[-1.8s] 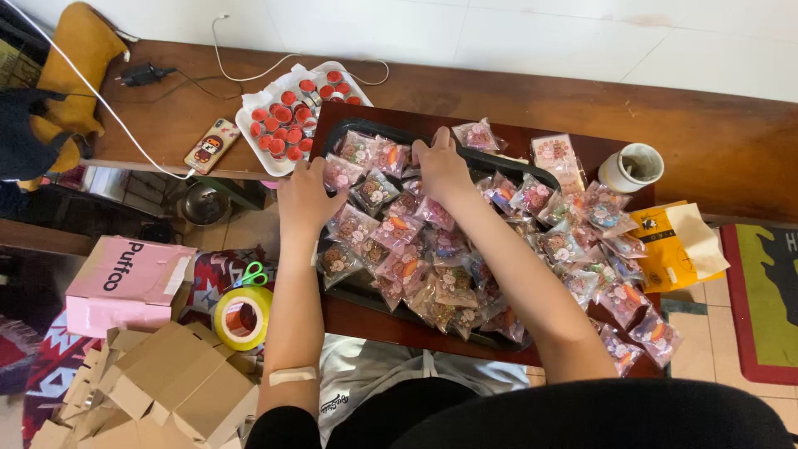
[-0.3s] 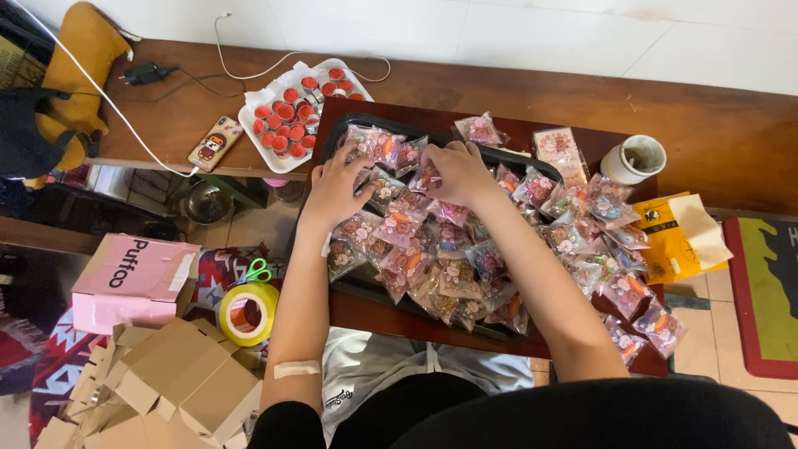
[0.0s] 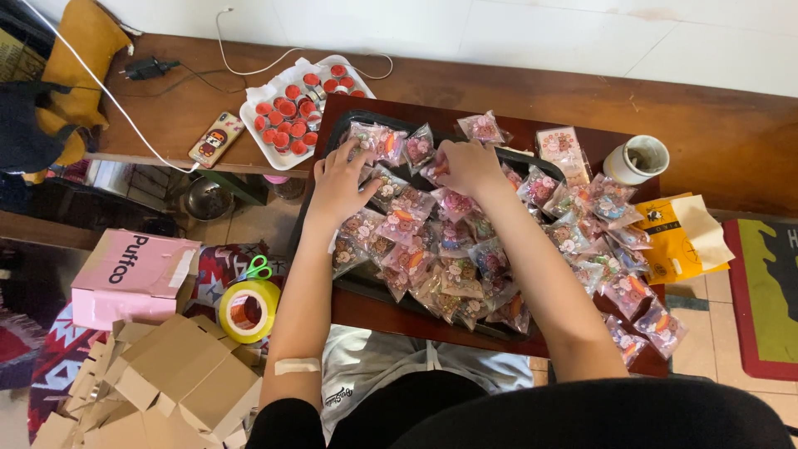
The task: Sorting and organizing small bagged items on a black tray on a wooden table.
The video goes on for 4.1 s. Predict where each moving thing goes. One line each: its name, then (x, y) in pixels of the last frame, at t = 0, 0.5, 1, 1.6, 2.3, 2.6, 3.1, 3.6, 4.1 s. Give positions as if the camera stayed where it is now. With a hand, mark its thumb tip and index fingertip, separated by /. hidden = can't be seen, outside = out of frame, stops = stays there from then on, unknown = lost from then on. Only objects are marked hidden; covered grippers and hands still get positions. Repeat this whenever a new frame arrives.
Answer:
pink trinket bag with orange piece: (387, 143) (393, 144) (388, 143) (398, 150) (381, 163) (383, 160) (381, 150) (392, 151) (392, 150)
bag of bright pink trinkets: (454, 203) (454, 203) (454, 203) (454, 203) (454, 203) (454, 203) (457, 201) (476, 172) (479, 178)
left hand: (377, 183)/(372, 157) (410, 190)/(421, 164) (399, 183)/(405, 162) (412, 184)/(413, 164) (360, 173)/(369, 144) (381, 177)/(384, 154) (377, 166)/(374, 143) (382, 165)/(380, 135) (407, 236)/(400, 208)
right hand: (441, 181)/(444, 160) (440, 191)/(438, 171) (437, 169)/(428, 145) (475, 194)/(456, 170) (444, 164)/(461, 156) (433, 165)/(429, 151) (441, 188)/(444, 168) (476, 181)/(476, 163) (473, 199)/(464, 175)

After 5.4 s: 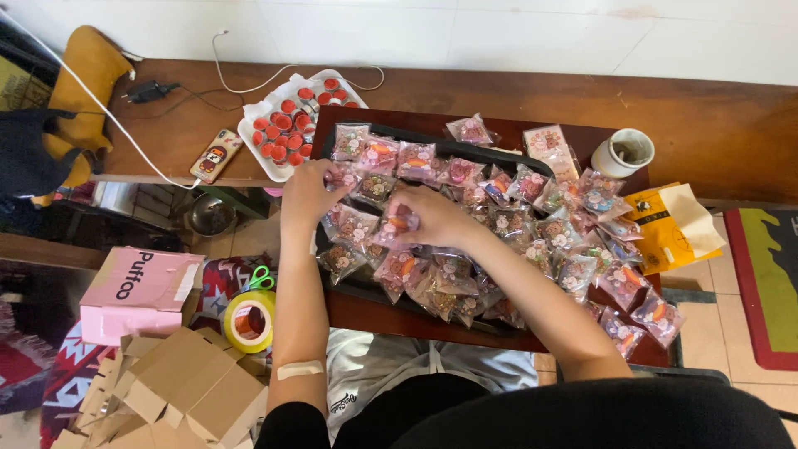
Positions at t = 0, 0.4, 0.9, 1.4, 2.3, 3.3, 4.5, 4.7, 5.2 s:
pink flower bag with orange piece: (395, 226) (397, 196) stops
bag of bright pink trinkets: (463, 172) (463, 172) (463, 172) (463, 172) (463, 172) (463, 172) (454, 172) (452, 172) (431, 162)
pink trinket bag with orange piece: (397, 269) (397, 269) (397, 269) (397, 269) (391, 258) (383, 214) (387, 227) (387, 227) (374, 238)
clear bag with pale flowers: (353, 227) (353, 227) (356, 223) (354, 218) (356, 228) (351, 209) hidden hidden hidden
clear bag of brown trinkets: (339, 261) (339, 261) (339, 261) (339, 261) (339, 261) (339, 261) (372, 184) (378, 181) (368, 181)
left hand: (349, 189)/(333, 176) (339, 208)/(324, 192) (338, 216)/(325, 198) (357, 170)/(338, 156) (361, 224)/(342, 210) (347, 173)/(346, 155) (374, 194)/(355, 173) (385, 192)/(366, 167) (390, 248)/(380, 216)
right hand: (394, 244)/(397, 219) (397, 210)/(402, 189) (417, 257)/(416, 234) (411, 244)/(406, 223) (387, 238)/(398, 226) (395, 236)/(378, 208) (452, 186)/(440, 158) (460, 185)/(455, 164) (433, 176)/(434, 151)

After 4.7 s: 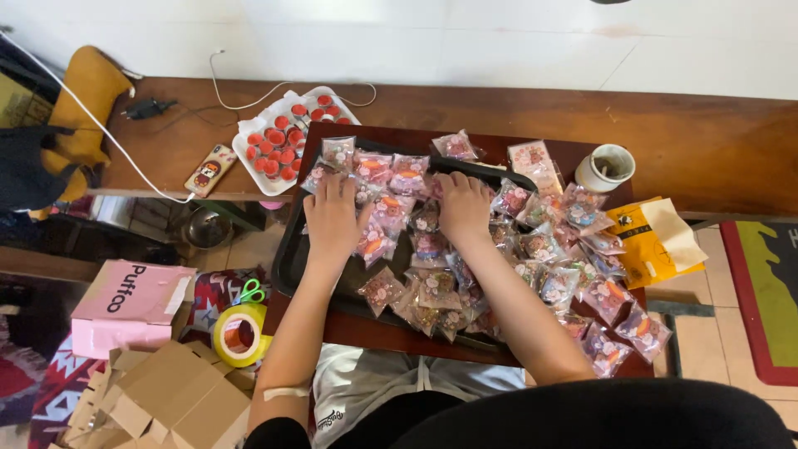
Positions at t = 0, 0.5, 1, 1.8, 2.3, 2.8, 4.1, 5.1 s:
bag of bright pink trinkets: (438, 186) (413, 177) (408, 185) stops
pink trinket bag with orange piece: (373, 243) (359, 251) (335, 255) (296, 261) stops
bag of bright pink trinkets: hidden hidden (348, 257) (316, 266) (326, 273) stops
left hand: (371, 205)/(352, 181) (375, 260)/(365, 229) (310, 240)/(285, 226) (369, 289)/(365, 269) (427, 324)/(416, 282) (412, 313)/(410, 285) (373, 296)/(368, 276) (406, 312)/(403, 292)
right hand: (446, 198)/(441, 177) (417, 190)/(417, 166) (358, 274)/(358, 256) (378, 273)/(378, 257) (428, 258)/(420, 234) (370, 260)/(366, 234) (396, 307)/(394, 278) (418, 265)/(419, 237)

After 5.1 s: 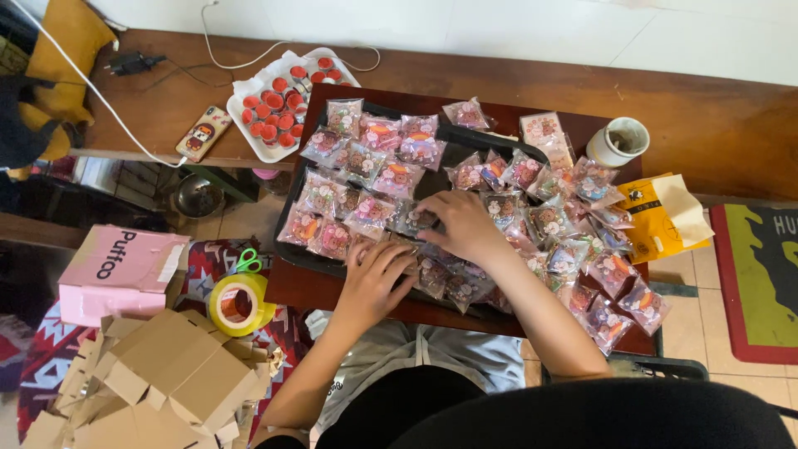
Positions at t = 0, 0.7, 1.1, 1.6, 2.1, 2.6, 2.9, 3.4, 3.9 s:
left hand: (413, 280)/(411, 258) (430, 269)/(417, 232) (431, 269)/(417, 230) (454, 245)/(433, 201) (452, 272)/(443, 230) (456, 280)/(448, 240) (453, 276)/(444, 236) (478, 284)/(460, 237) (488, 272)/(482, 222)
right hand: (425, 234)/(426, 206) (461, 206)/(456, 187) (432, 210)/(431, 189) (471, 171)/(463, 147) (489, 243)/(487, 213) (466, 207)/(464, 177) (468, 203)/(468, 178) (493, 224)/(491, 204) (504, 198)/(518, 183)

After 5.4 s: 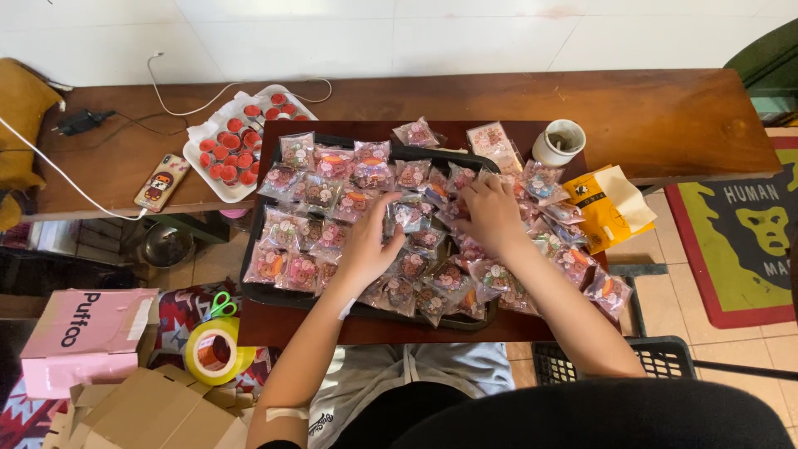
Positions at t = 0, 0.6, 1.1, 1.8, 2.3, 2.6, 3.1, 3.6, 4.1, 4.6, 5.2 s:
bag of blue and white trinkets: (407, 218) (410, 217) (413, 216) (414, 253) (442, 274) (443, 290) (435, 285) (373, 232) (382, 227) hidden hidden
pink flower bag with orange piece: hidden (478, 234) (461, 226) (483, 205) (458, 238) stops
clear bag of brown and green trinkets: hidden (496, 184) (496, 184) (496, 184) (496, 184) (496, 184) (496, 184) (493, 184) (490, 184) (475, 175) (453, 194)
left hand: (402, 228)/(397, 195) (407, 228)/(405, 194) (406, 225)/(407, 193) (407, 268)/(406, 232) (434, 281)/(439, 249) (445, 318)/(446, 267) (448, 308)/(434, 261) (385, 257)/(372, 207) (397, 240)/(389, 198) (412, 211)/(407, 182) (429, 222)/(434, 193)
right hand: (456, 226)/(467, 202) (448, 291)/(444, 262) (450, 273)/(444, 252) (488, 223)/(495, 193) (467, 246)/(459, 228) (490, 279)/(483, 256) (499, 247)/(500, 221) (404, 177)/(409, 166) (488, 198)/(485, 168) (472, 192)/(473, 158) (496, 231)/(486, 196)

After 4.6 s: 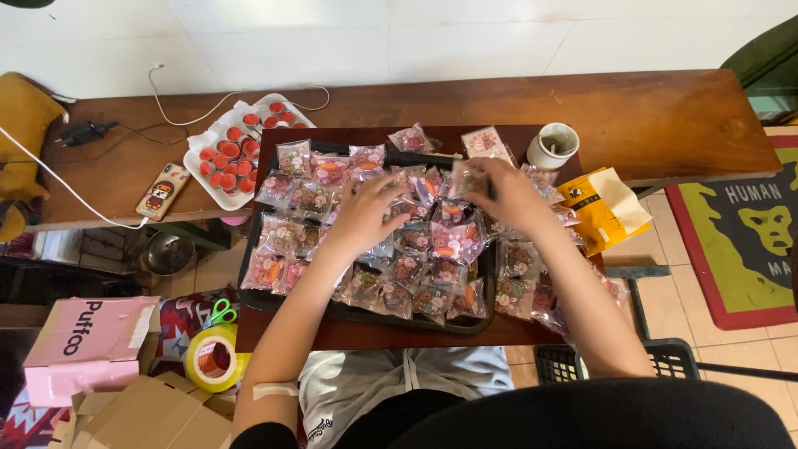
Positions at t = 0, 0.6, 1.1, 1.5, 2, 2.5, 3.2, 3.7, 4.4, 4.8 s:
clear bag of brown and green trinkets: (470, 181) (450, 200) (429, 195) (434, 203) stops
clear bag of brown trinkets: hidden hidden hidden hidden (516, 252) (474, 211) (479, 204) stops
left hand: (409, 218)/(403, 188) (426, 228)/(430, 199) (398, 223)/(407, 200) (409, 243)/(415, 223) (392, 228)/(398, 215) (415, 257)/(411, 237) (445, 315)/(451, 268) (459, 311)/(452, 263) (358, 276)/(353, 253) (387, 299)/(386, 275)
right hand: (467, 198)/(468, 164) (492, 236)/(482, 202) (419, 248)/(417, 213) (476, 245)/(474, 229) (512, 272)/(510, 236) (471, 227)/(474, 195) (521, 192)/(525, 170) (523, 204)/(521, 175) (455, 252)/(449, 219) (412, 299)/(408, 274)

